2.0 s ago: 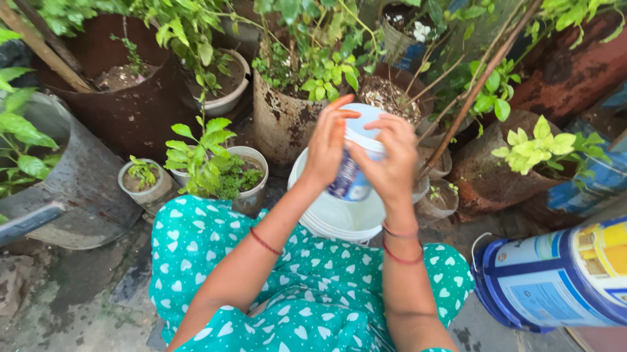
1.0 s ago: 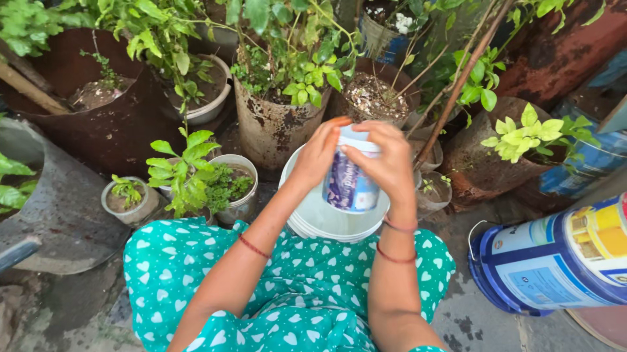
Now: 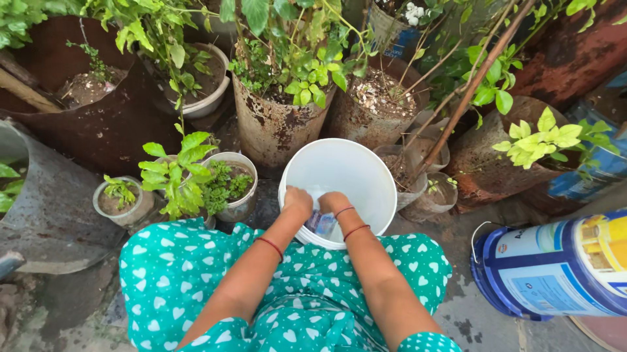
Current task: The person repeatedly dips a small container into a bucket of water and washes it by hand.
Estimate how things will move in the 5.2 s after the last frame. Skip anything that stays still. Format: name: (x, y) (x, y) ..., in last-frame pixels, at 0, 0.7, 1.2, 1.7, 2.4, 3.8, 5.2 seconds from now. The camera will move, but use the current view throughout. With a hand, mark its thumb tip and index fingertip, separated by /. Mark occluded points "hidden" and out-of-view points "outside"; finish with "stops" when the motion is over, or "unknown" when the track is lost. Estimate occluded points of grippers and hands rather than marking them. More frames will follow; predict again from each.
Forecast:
small white plastic tub with purple-blue label: (319, 215) (316, 212) (326, 184) (413, 189) (547, 95) (329, 193) (346, 195)
left hand: (307, 205)/(304, 202) (312, 197)/(309, 186) (322, 164)/(315, 151) (398, 163)/(410, 144) (612, 28)/(598, 38) (328, 171)/(322, 164) (350, 160)/(350, 155)
right hand: (320, 214)/(322, 208) (314, 199)/(317, 198) (329, 176)/(332, 170) (403, 192)/(417, 190) (585, 39)/(596, 35) (331, 189)/(330, 181) (343, 179)/(348, 162)

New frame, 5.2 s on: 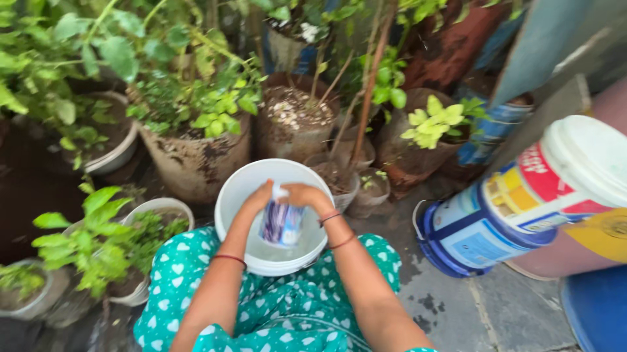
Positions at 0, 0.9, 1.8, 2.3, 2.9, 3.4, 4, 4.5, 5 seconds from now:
small white plastic tub with purple-blue label: (282, 217) (273, 248) (276, 210) (387, 240) (348, 108) (349, 192) (335, 97) (277, 228) (272, 245)
left hand: (277, 184)/(277, 179) (267, 234)/(266, 231) (264, 190)/(265, 179) (341, 275)/(375, 231) (339, 56)/(352, 45) (329, 169)/(349, 157) (330, 42)/(330, 39) (270, 215)/(265, 214) (264, 232)/(264, 229)
right hand: (274, 203)/(277, 186) (268, 228)/(270, 227) (275, 203)/(277, 193) (342, 272)/(378, 271) (349, 72)/(363, 52) (339, 186)/(352, 179) (337, 61)/(348, 49) (264, 223)/(261, 209) (263, 228)/(265, 227)

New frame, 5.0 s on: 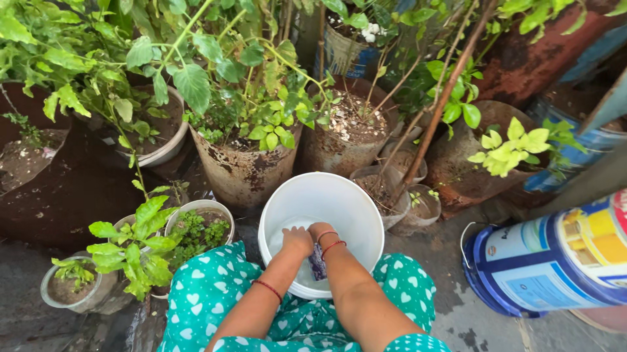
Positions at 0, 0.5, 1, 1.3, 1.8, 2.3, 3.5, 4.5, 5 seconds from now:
small white plastic tub with purple-blue label: (313, 256) (313, 245) (322, 221) (353, 235) outside (481, 85) (461, 62) (311, 259) (308, 244)
left hand: (307, 242)/(306, 237) (303, 233)/(301, 218) (309, 202)/(308, 189) (337, 214)/(343, 190) outside (486, 38)/(493, 31) (503, 23)/(487, 20) (307, 241)/(299, 233) (304, 237)/(297, 224)
right hand: (306, 238)/(308, 236) (300, 223)/(301, 222) (315, 219)/(316, 208) (344, 235)/(352, 223) outside (488, 53)/(530, 23) (471, 26)/(497, 12) (305, 243)/(306, 234) (299, 228)/(301, 218)

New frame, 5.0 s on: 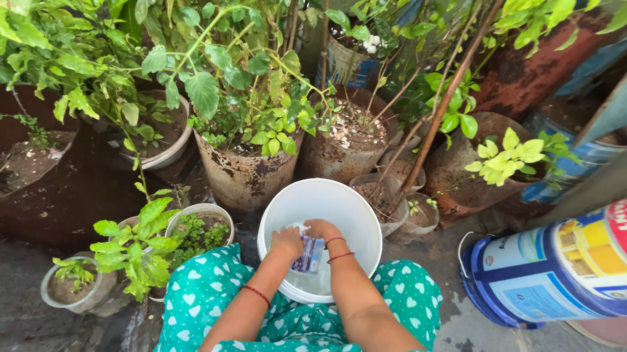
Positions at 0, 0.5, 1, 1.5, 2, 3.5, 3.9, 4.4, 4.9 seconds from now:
small white plastic tub with purple-blue label: (307, 250) (324, 237) (393, 271) (499, 346) outside (320, 247) (327, 247) (324, 243) (307, 236)
left hand: (302, 243)/(296, 230) (310, 221)/(308, 206) (377, 262)/(376, 212) outside/(462, 290) (620, 258)/outside (304, 238)/(302, 230) (304, 238)/(302, 230) (304, 236)/(303, 226) (308, 210)/(297, 197)
right hand: (298, 234)/(300, 224) (318, 239)/(317, 227) (377, 278)/(396, 256) outside (623, 200)/outside (304, 236)/(301, 230) (300, 239)/(300, 234) (294, 239)/(294, 230) (305, 232)/(307, 223)

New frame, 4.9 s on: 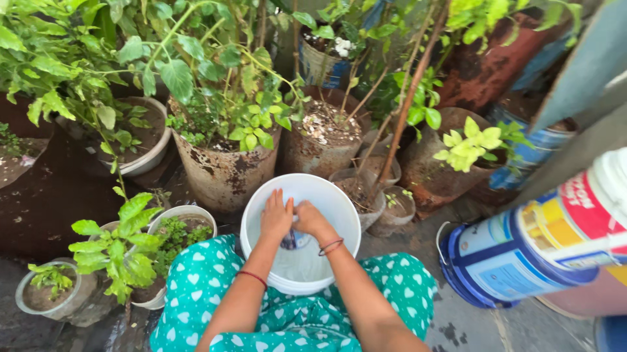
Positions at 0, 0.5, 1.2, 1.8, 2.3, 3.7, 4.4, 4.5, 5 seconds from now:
small white plastic tub with purple-blue label: (292, 229) (396, 241) (492, 218) (542, 259) (422, 222) (299, 248) (324, 215) (359, 231) (590, 319)
left hand: (291, 203)/(280, 191) (377, 230)/(390, 200) (509, 193)/(516, 174) (535, 241)/(546, 209) (411, 197)/(414, 191) (294, 231)/(293, 222) (305, 196)/(302, 175) (336, 210)/(341, 183) (542, 342)/(580, 286)
right hand: (290, 224)/(291, 216) (378, 242)/(404, 248) (505, 190)/(516, 187) (526, 251)/(551, 263) (422, 197)/(430, 194) (289, 231)/(289, 228) (328, 223)/(326, 210) (353, 248)/(356, 231) (507, 338)/(548, 335)

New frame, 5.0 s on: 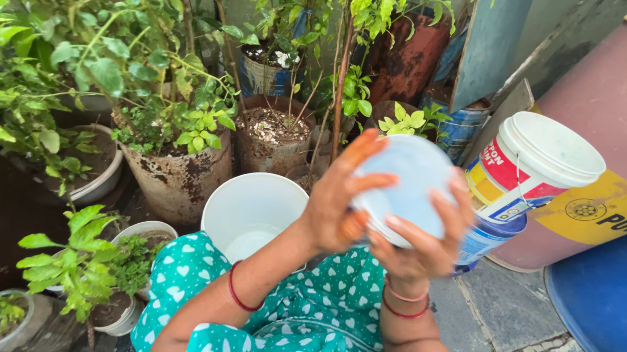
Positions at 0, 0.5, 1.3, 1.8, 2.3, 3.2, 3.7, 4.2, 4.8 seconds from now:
small white plastic tub with purple-blue label: (406, 194) (343, 81) (260, 246) (261, 249) (254, 234) (332, 198) (433, 197) (309, 208) (265, 212)
left hand: (368, 209)/(396, 172) (331, 43)/(339, 37) (250, 236)/(247, 233) (254, 238)/(250, 229) (252, 212)/(250, 208) (303, 208)/(312, 182) (389, 214)/(414, 171) unknown
right hand: (366, 227)/(392, 218) (340, 49)/(355, 35) (248, 236)/(250, 235) (245, 229)/(247, 229) (249, 218)/(249, 218) (307, 224)/(345, 190) (380, 236)/(432, 234) unknown

